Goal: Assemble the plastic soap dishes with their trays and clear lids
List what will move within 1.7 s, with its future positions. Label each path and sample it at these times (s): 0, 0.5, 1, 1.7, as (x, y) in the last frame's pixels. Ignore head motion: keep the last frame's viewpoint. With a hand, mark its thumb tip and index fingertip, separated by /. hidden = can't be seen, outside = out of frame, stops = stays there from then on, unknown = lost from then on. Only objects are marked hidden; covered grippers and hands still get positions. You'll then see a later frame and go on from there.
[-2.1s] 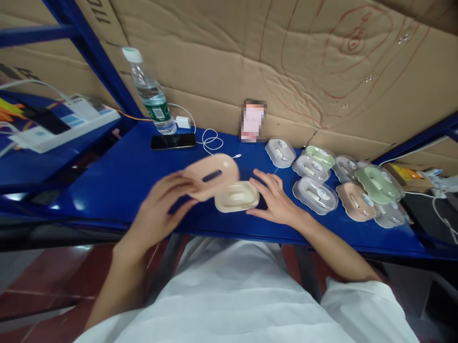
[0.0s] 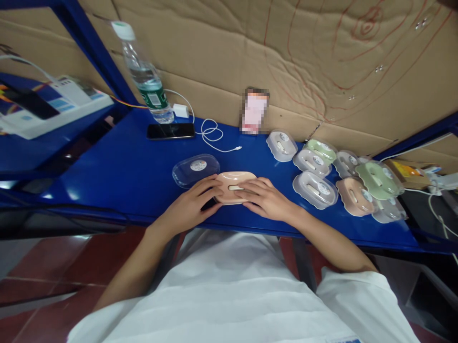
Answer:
clear plastic lid with round sticker: (196, 171) (196, 169) (222, 172) (241, 186)
left hand: (219, 203)/(227, 194) (199, 183)/(194, 165) (212, 190)/(213, 171) (237, 207)/(236, 188)
right hand: (244, 204)/(233, 195) (244, 202)/(234, 194) (248, 202)/(242, 176) (252, 203)/(244, 178)

